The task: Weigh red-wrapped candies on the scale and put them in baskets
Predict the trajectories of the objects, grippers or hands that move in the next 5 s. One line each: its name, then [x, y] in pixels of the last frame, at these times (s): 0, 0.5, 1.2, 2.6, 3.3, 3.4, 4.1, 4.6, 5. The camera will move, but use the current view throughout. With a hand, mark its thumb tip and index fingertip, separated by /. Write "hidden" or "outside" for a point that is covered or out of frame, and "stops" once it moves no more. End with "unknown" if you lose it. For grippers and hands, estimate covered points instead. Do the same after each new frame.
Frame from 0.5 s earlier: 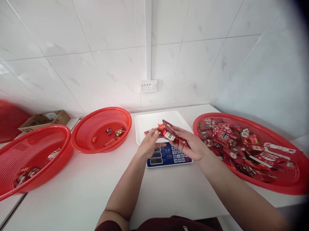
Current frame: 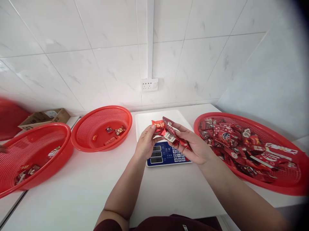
red candy with cream label: [169, 136] [174, 129] [171, 129] [181, 143] [180, 146] [181, 146] [180, 147] [178, 138] [167, 131]
red packet with round white logo: [171, 125] [183, 121] [181, 126] [203, 162] [202, 162] [202, 162] [201, 167] [195, 152] [180, 133]
red candy with gold characters: hidden [153, 137] [166, 141] [160, 162] [155, 151] [155, 150] [151, 150] [140, 140] [127, 130]
left hand: [156, 125]/[162, 126] [155, 128]/[150, 133] [175, 138]/[169, 136] [167, 146]/[174, 141] [170, 153]/[172, 139] [171, 154]/[169, 135] [169, 154]/[166, 146] [153, 137]/[150, 133] [120, 120]/[126, 121]
right hand: [174, 131]/[169, 122] [183, 128]/[183, 118] [177, 131]/[181, 124] [191, 144]/[189, 139] [188, 144]/[186, 142] [188, 143]/[187, 142] [195, 149]/[191, 145] [187, 138]/[184, 136] [175, 126]/[175, 124]

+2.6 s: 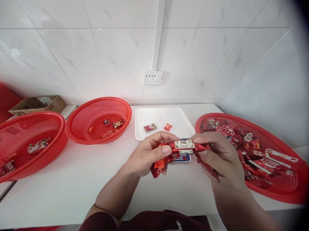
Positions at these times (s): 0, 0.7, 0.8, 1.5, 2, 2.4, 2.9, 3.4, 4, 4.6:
red candy with cream label: [184, 144] [183, 147] [184, 147] [183, 148] [180, 137] [167, 129] stops
red packet with round white logo: [208, 167] [206, 167] [206, 167] [204, 171] [197, 154] [181, 132] [200, 165] [184, 142] [193, 143] [183, 126]
red candy with gold characters: [161, 164] [157, 151] [157, 151] [152, 150] [141, 137] [126, 124] [121, 124] [130, 123] [131, 123] [138, 118]
dark red patterned candy: hidden hidden hidden hidden hidden hidden [193, 154] [181, 128] [163, 123] [163, 123]
left hand: [171, 148]/[178, 141] [172, 154]/[177, 140] [174, 156]/[174, 136] [172, 157]/[170, 148] [155, 135]/[152, 131] [119, 114]/[125, 115] [121, 116]/[122, 115] [130, 121]/[125, 111] [132, 124]/[124, 112] [142, 123]/[134, 107]
right hand: [199, 148]/[196, 142] [195, 148]/[192, 144] [195, 146]/[193, 144] [202, 153]/[199, 149] [191, 139]/[189, 136] [177, 124]/[176, 122] [197, 149]/[192, 145] [182, 124]/[179, 126] [190, 132]/[189, 128] [183, 122]/[187, 114]

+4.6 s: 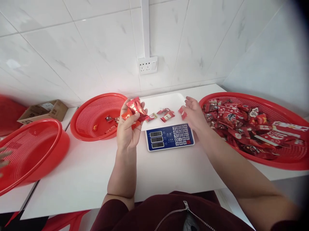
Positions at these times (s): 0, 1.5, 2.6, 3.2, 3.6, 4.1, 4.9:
red candy with gold characters: [137, 109] [154, 183] [156, 122] stops
orange-red candy with yellow lettering: [127, 115] hidden [168, 157] [176, 165] [178, 159] stops
red plastic basket: [100, 117] [100, 117] [100, 117] [100, 117] [100, 117] [105, 116] [85, 115]
red plastic basket: [29, 153] [29, 153] [29, 153] [29, 153] [29, 153] [29, 153] [7, 191]
left hand: [139, 113]/[130, 99] [156, 188]/[159, 172] [180, 156]/[173, 140] [185, 165]/[177, 149] [179, 159]/[178, 158] [130, 128]/[129, 124] [72, 142]/[49, 142]
right hand: [183, 107]/[187, 98] [173, 165]/[167, 163] [175, 165]/[169, 155] [177, 165]/[180, 168] [180, 154]/[181, 158] stops

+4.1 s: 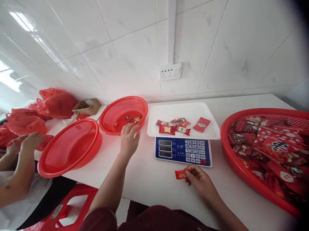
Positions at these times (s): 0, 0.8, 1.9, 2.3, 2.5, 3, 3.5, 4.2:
orange-red candy with yellow lettering: [181, 174] [179, 175] [179, 176] [177, 176] [177, 175] [176, 176] [175, 177] [175, 180]
red plastic basket: [124, 116] [107, 113] [107, 113] [85, 129] [78, 134] [64, 136] [62, 141] [62, 141]
red plastic basket: [70, 148] [57, 154] [111, 174] [106, 178] [108, 177] [101, 152] [116, 131] [113, 132]
left hand: [139, 131]/[139, 126] [96, 132]/[83, 129] [112, 136]/[107, 128] [104, 141]/[96, 137] [104, 140]/[94, 136] [93, 132]/[82, 132] [112, 122]/[106, 113] [166, 129]/[169, 123]
right hand: [185, 170]/[186, 174] [184, 171]/[185, 174] [181, 172]/[184, 175] [179, 173]/[182, 176] [180, 172]/[183, 176] [179, 173]/[182, 176] [178, 173]/[181, 176] [177, 176]/[180, 179]

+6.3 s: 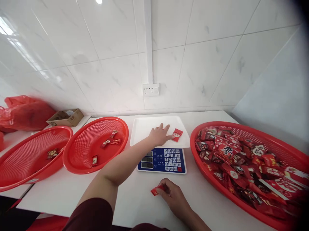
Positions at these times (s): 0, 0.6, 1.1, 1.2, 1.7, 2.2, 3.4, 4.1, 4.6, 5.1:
red packet with round white logo: [177, 135] [159, 124] [132, 136] [127, 139] [100, 151] stops
orange-red candy with yellow lettering: [155, 191] [155, 193] [157, 172] [159, 157] [157, 129] stops
small maroon candy: hidden hidden hidden hidden hidden hidden [151, 154] [142, 126] stops
red packet with black and white print: hidden hidden hidden hidden hidden hidden [154, 153] [146, 139] stops
left hand: [175, 136]/[169, 126] [150, 131]/[159, 123] [122, 151]/[121, 146] [121, 151]/[121, 146] [128, 140]/[127, 131] [145, 141]/[146, 134] [158, 156]/[163, 147] [134, 133]/[131, 122] [104, 128]/[101, 120] [114, 129]/[109, 121]
right hand: [158, 188]/[160, 190] [157, 189]/[159, 192] [160, 170]/[161, 172] [162, 157]/[163, 155] [203, 156]/[206, 141] [228, 160]/[215, 148] [159, 156]/[153, 149] [178, 145]/[179, 131] [219, 175]/[214, 160] [218, 165]/[217, 160]

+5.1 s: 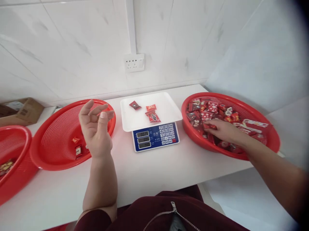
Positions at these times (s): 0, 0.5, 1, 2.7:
orange-red wrapped candy: hidden [223, 111] [173, 110] [153, 109]
left hand: [107, 112]/[97, 101] [114, 111]/[105, 101] [112, 112]/[104, 101] [56, 126]/[65, 112]
right hand: [208, 128]/[206, 125] [217, 112]/[217, 116] [175, 106]/[171, 103] unknown

